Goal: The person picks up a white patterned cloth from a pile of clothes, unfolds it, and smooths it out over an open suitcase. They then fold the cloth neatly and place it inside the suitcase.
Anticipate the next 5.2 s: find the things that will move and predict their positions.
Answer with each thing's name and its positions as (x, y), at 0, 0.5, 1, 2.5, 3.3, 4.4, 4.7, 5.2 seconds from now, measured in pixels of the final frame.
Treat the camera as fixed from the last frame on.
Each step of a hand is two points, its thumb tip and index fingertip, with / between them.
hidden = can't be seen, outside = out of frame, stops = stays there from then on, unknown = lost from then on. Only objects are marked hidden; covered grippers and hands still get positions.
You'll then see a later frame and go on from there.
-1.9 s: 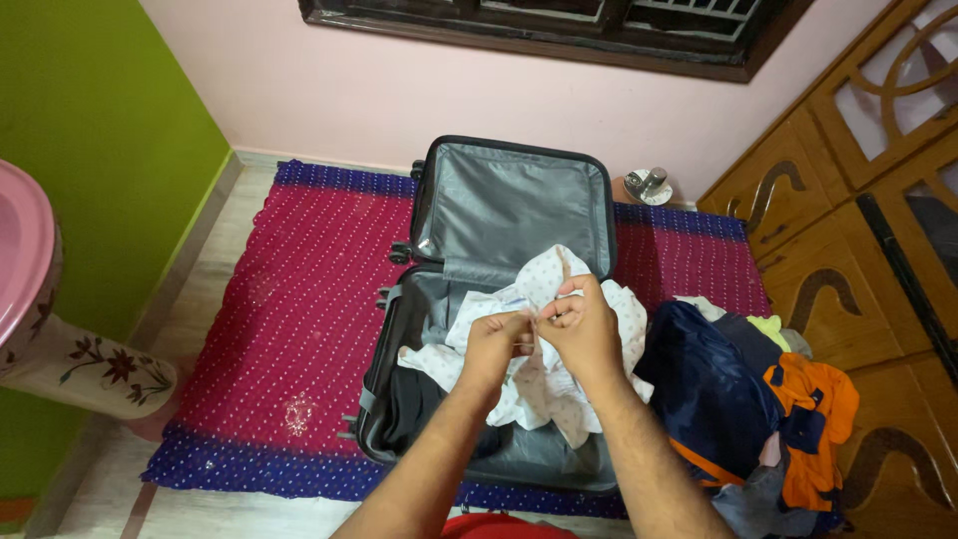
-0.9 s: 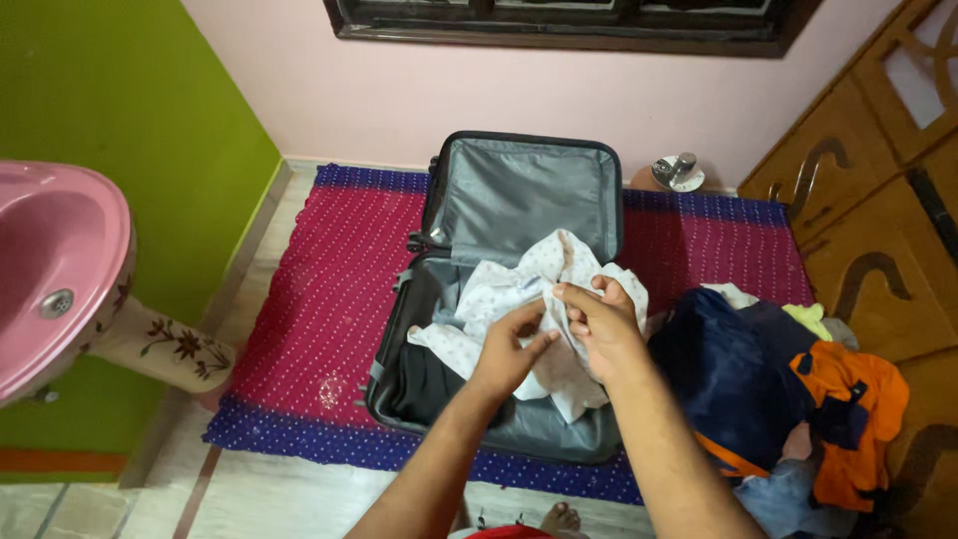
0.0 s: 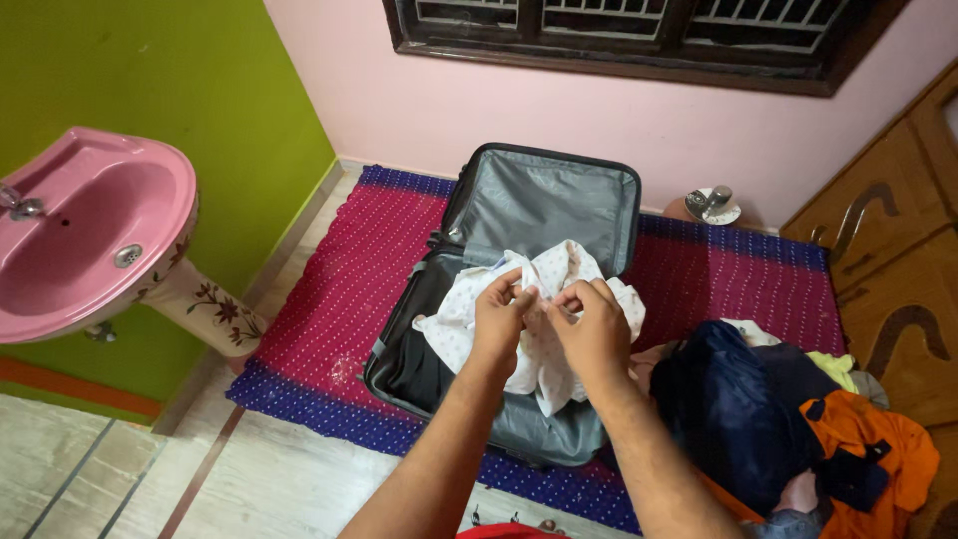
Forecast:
white patterned shirt: (536, 320) (542, 327) (540, 324) (526, 308) (523, 308) (520, 310) (523, 311) (511, 304)
right hand: (551, 310)/(562, 305) (552, 313)/(561, 309) (548, 307)/(548, 294) (548, 286)/(541, 282) (537, 289)/(544, 288) (547, 292)/(546, 290) (548, 291)/(545, 289) (555, 267)/(556, 262)

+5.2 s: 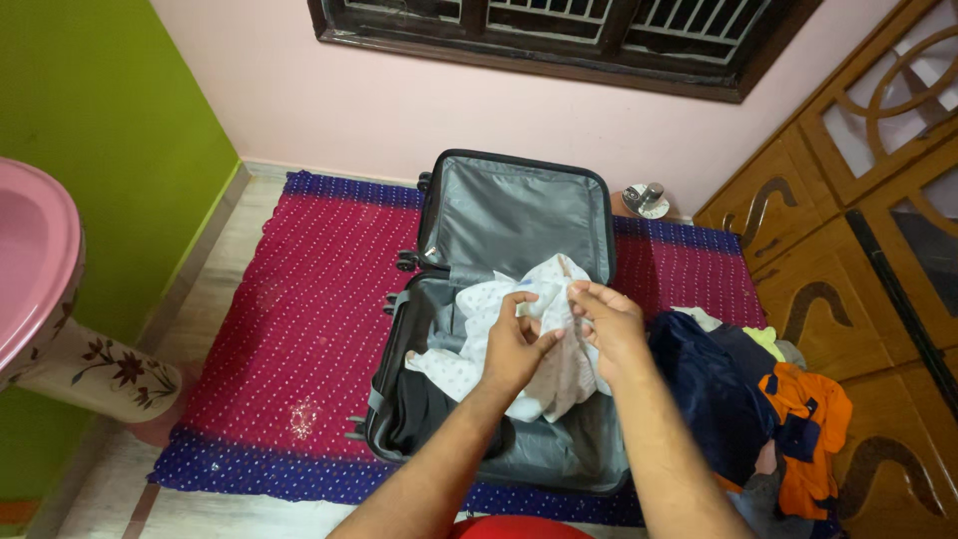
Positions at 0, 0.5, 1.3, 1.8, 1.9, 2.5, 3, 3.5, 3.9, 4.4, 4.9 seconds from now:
left hand: (564, 334)/(537, 299) (543, 316)/(532, 303) (543, 311)/(518, 272) (544, 306)/(532, 282) (543, 308)/(533, 283) (539, 307)/(537, 296) (542, 310)/(543, 305) (554, 311)/(553, 307) (546, 314)/(539, 302) (543, 310)/(530, 300) (561, 319)/(542, 312)
right hand: (575, 293)/(573, 287) (551, 310)/(546, 301) (559, 313)/(559, 301) (570, 309)/(568, 294) (572, 307)/(570, 291) (566, 310)/(569, 283) (557, 315)/(585, 268) (556, 316)/(584, 277) (552, 319)/(573, 285) (563, 316)/(589, 296) (575, 302)/(594, 291)

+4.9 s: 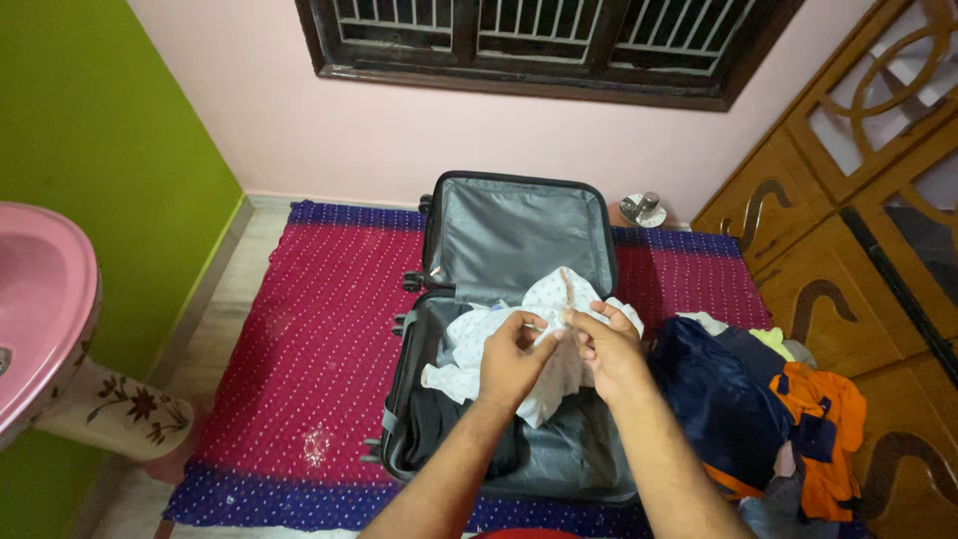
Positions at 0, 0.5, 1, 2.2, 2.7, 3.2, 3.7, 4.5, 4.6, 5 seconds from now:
left hand: (559, 334)/(540, 329) (544, 323)/(544, 327) (527, 310)/(531, 309) (539, 319)/(531, 292) (552, 333)/(542, 333) (544, 319)/(544, 325) (540, 316)/(545, 319) (545, 322)/(548, 326) stops
right hand: (572, 316)/(590, 304) (563, 323)/(562, 311) (564, 345)/(567, 341) (550, 332)/(546, 338) (563, 324)/(555, 327) (556, 340)/(553, 315) (571, 324)/(573, 301) (561, 328)/(579, 296) (558, 331)/(577, 298) (571, 328)/(577, 294)

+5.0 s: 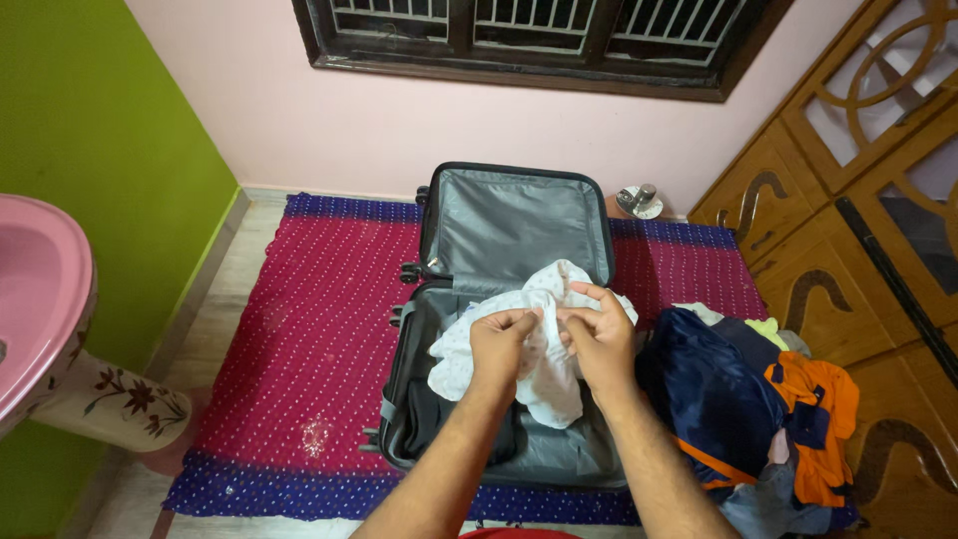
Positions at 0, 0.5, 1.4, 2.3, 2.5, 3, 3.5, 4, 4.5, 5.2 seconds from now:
left hand: (537, 314)/(540, 321) (542, 319)/(543, 323) (541, 330)/(548, 335) (538, 322)/(546, 330) (539, 322)/(546, 329) (542, 330)/(542, 323) (532, 316)/(535, 309) (556, 344)/(550, 336) (545, 326)/(545, 329) (486, 284)/(490, 284)
right hand: (566, 319)/(572, 286) (555, 329)/(569, 302) (548, 334)/(556, 310) (554, 325)/(579, 310) (558, 323)/(581, 313) (558, 323)/(568, 306) (535, 338)/(542, 329) (579, 301)/(579, 296) (554, 335)/(554, 306) (581, 334)/(574, 338)

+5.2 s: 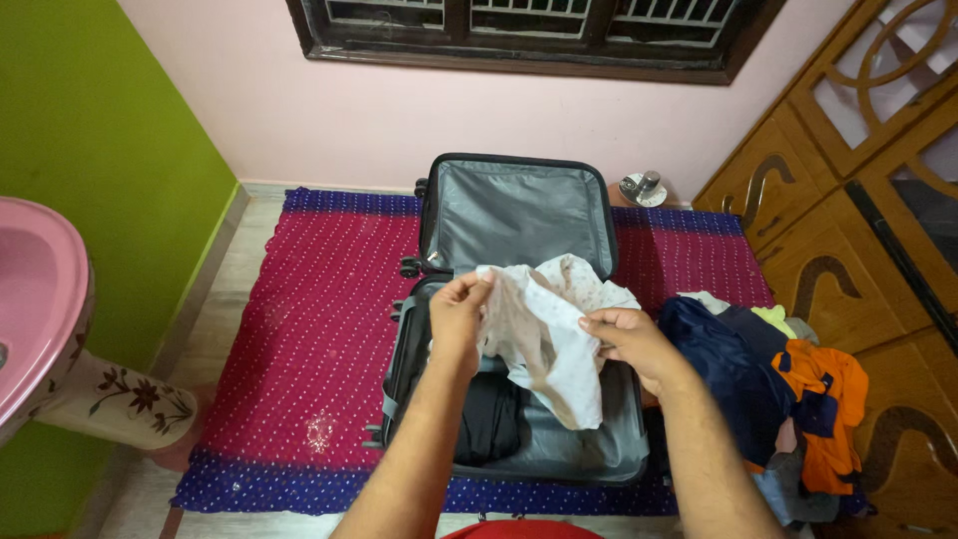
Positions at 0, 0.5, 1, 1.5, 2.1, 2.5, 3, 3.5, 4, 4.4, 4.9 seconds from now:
left hand: (491, 275)/(495, 275) (531, 297)/(532, 296) (518, 294)/(524, 293) (523, 298)/(529, 298) (557, 334)/(560, 319) (556, 327)/(554, 324) (548, 321)/(542, 326) (546, 318)/(542, 322) (544, 319)/(548, 323) (543, 327)/(546, 326) (541, 317)/(549, 321)
right hand: (587, 325)/(580, 329) (573, 323)/(562, 325) (578, 321)/(567, 328) (585, 316)/(564, 312) (578, 333)/(568, 291) (575, 327)/(580, 284) (564, 318)/(579, 289) (560, 322)/(574, 287) stops

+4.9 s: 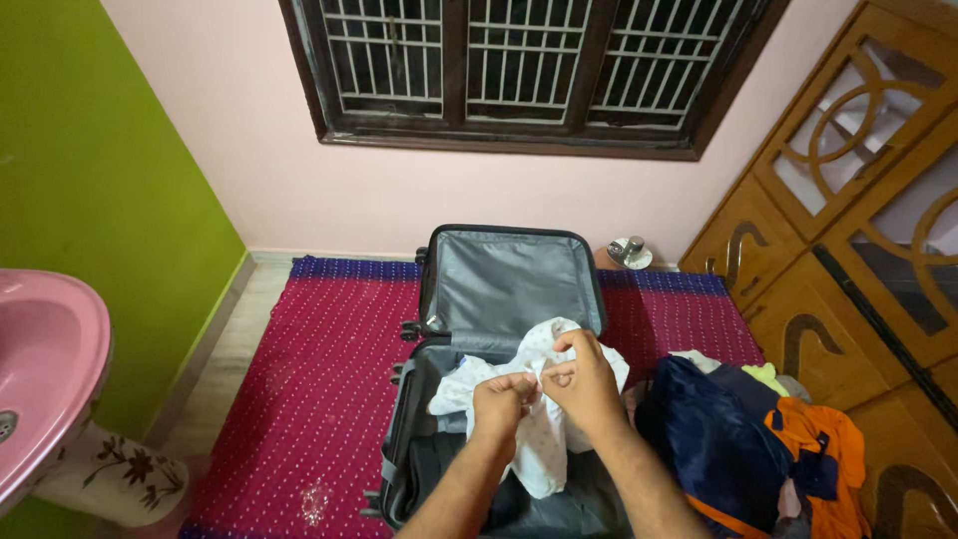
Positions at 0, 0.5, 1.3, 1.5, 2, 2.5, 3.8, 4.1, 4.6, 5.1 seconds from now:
left hand: (530, 378)/(538, 382) (538, 375)/(541, 385) (542, 375)/(546, 381) (541, 374)/(545, 380) (536, 372)/(542, 382) (537, 378)/(541, 382) (529, 393)/(536, 397) (516, 396)/(527, 389) (539, 430)/(538, 391) (528, 415)/(511, 392)
right hand: (543, 378)/(558, 350) (540, 379)/(553, 354) (550, 383)/(556, 381) (551, 380)/(557, 380) (551, 375)/(548, 378) (551, 377)/(545, 379) (544, 377)/(539, 361) (529, 406)/(531, 384) (531, 396)/(530, 391) (548, 379)/(535, 377)

